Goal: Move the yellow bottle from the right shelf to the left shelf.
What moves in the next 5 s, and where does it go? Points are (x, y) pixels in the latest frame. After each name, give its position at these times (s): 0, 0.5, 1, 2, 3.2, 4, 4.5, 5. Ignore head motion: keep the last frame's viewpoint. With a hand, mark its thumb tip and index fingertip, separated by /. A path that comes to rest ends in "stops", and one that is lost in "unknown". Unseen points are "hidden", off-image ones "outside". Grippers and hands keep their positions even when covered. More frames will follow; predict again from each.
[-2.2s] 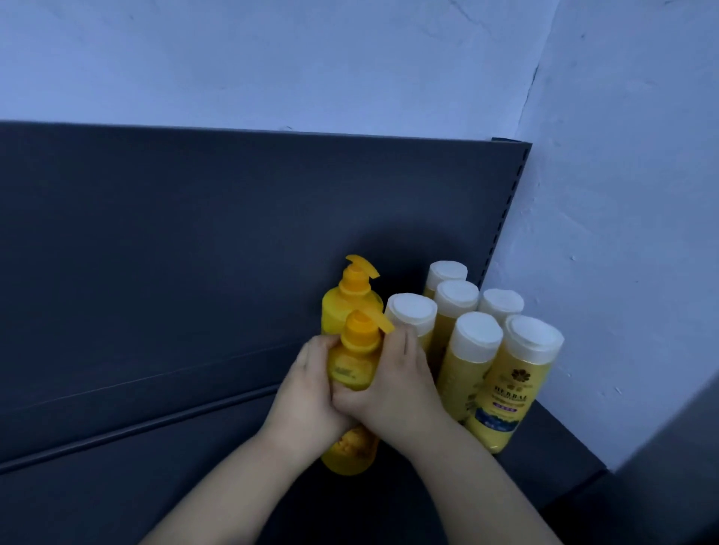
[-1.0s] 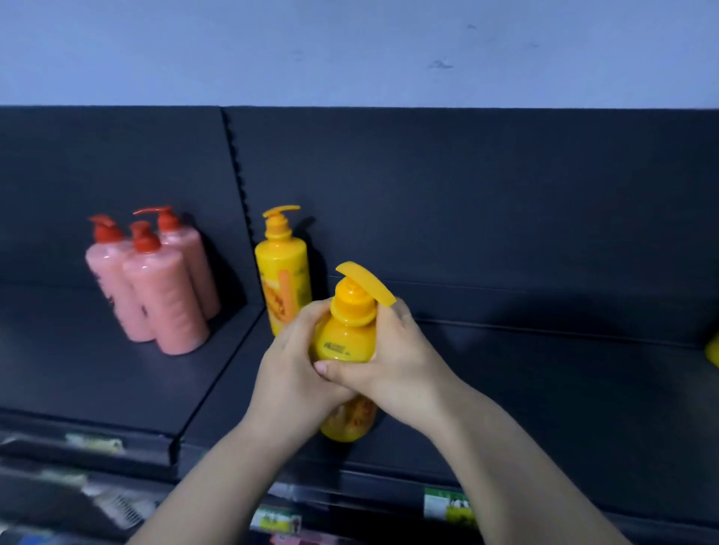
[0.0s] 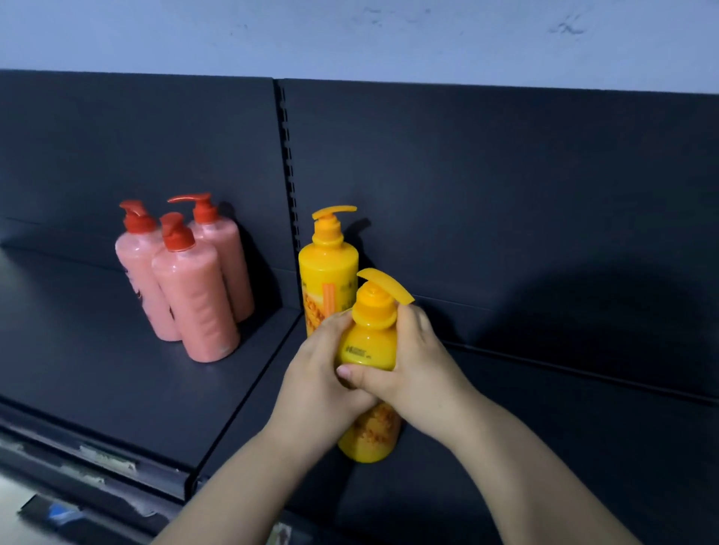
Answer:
yellow pump bottle: (372, 369) (306, 337) (312, 311) (291, 299) stops
left hand: (389, 383)/(374, 313) (285, 334)/(286, 277) (284, 306)/(284, 258) (386, 452)/(389, 376) outside outside outside outside
right hand: (334, 367)/(373, 306) (246, 314)/(298, 270) (254, 284)/(309, 253) (403, 437)/(446, 374) outside outside outside outside

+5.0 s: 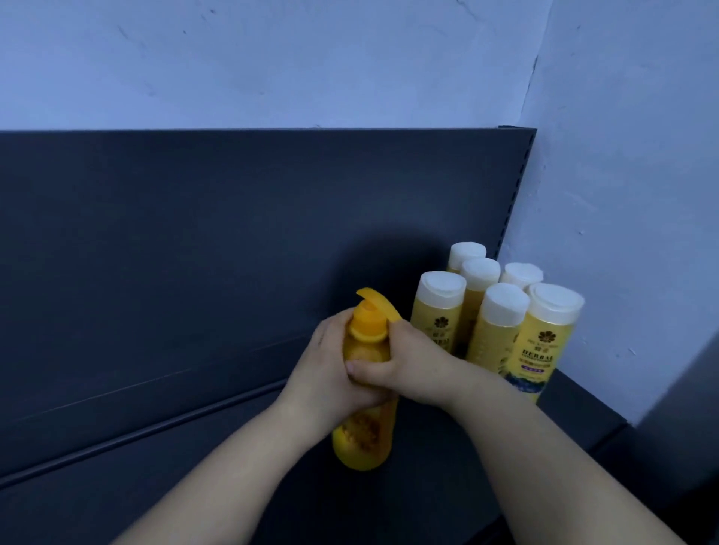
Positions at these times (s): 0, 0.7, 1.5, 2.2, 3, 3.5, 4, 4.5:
yellow pump bottle: (366, 382) (363, 390) hidden outside outside hidden hidden hidden
left hand: (394, 393)/(366, 308) (386, 397)/(339, 336) unknown
right hand: (336, 373)/(355, 341) (341, 404)/(372, 322) unknown

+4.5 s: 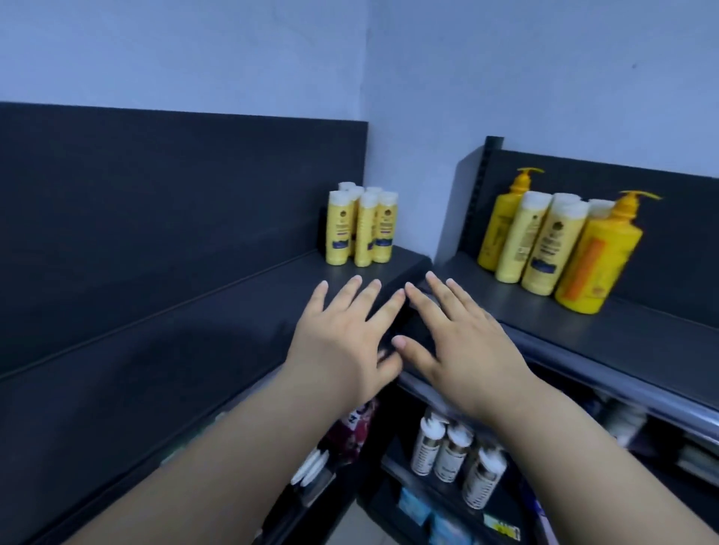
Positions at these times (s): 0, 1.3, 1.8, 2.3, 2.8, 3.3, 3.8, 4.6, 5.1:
yellow pump bottle: (599, 258) (599, 258) (609, 259) (618, 261) (629, 264) (630, 260) (499, 234) (2, 419) outside
left hand: (396, 353)/(391, 306) (560, 282)/(568, 249) (589, 258)/(594, 232) (625, 256)/(607, 223) (646, 279)/(615, 225) (636, 280)/(628, 225) (511, 264)/(490, 203) (82, 446)/outside (26, 402)/outside
right hand: (394, 333)/(407, 272) (570, 262)/(616, 239) (600, 235)/(647, 218) (614, 242)/(641, 220) (637, 252)/(650, 223) (639, 251)/(643, 227) (489, 246)/(495, 202) outside outside

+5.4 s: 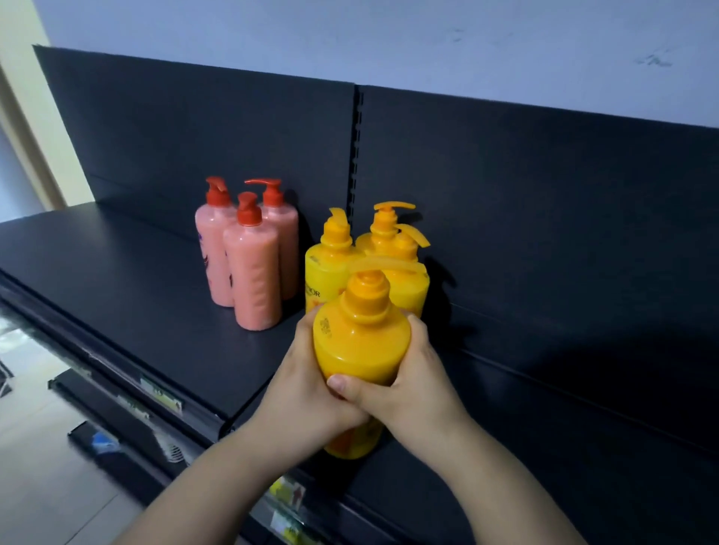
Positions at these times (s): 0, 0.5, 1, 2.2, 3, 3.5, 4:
yellow pump bottle: (359, 357) (307, 328) (300, 318) (284, 295) stops
left hand: (383, 404)/(345, 302) (287, 350)/(294, 273) (271, 332)/(283, 267) (379, 486)/(409, 401) unknown
right hand: (327, 390)/(376, 300) (251, 322)/(321, 281) (249, 301)/(328, 277) (360, 495)/(433, 425) unknown

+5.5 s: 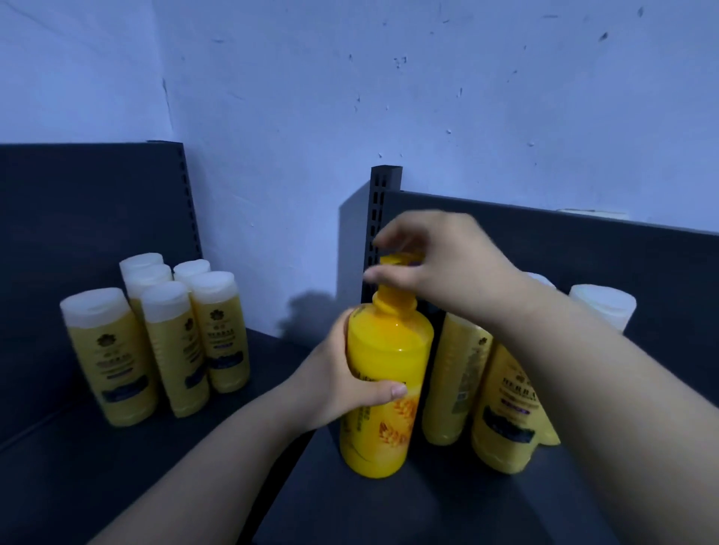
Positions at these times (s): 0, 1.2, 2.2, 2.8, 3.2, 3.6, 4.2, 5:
yellow pump bottle: (384, 371) (385, 439) hidden hidden hidden hidden hidden hidden
left hand: (409, 395)/(384, 307) (405, 471)/(364, 375) unknown
right hand: (360, 272)/(372, 240) (345, 452)/(396, 349) unknown

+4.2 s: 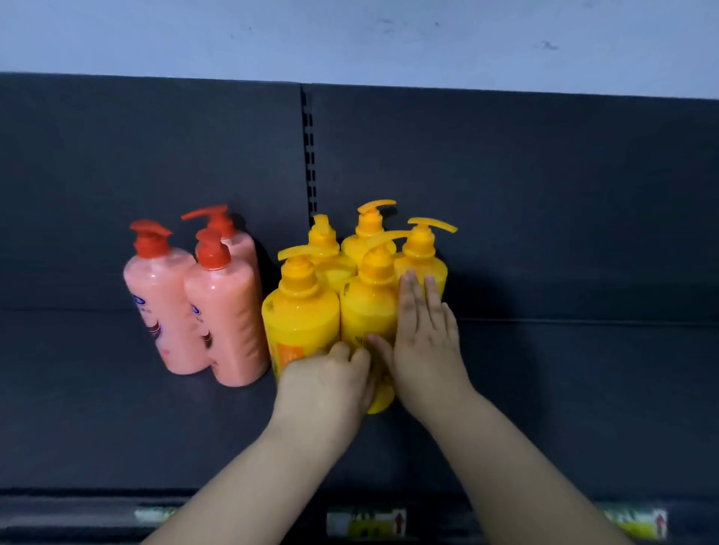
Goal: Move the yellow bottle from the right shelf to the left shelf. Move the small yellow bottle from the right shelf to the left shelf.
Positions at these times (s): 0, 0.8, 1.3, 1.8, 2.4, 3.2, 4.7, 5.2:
yellow pump bottle: (370, 320) (363, 362) hidden hidden hidden hidden hidden hidden
left hand: (362, 407)/(349, 392) outside/(610, 481) outside unknown
right hand: (367, 331)/(407, 275) outside/(707, 473) unknown

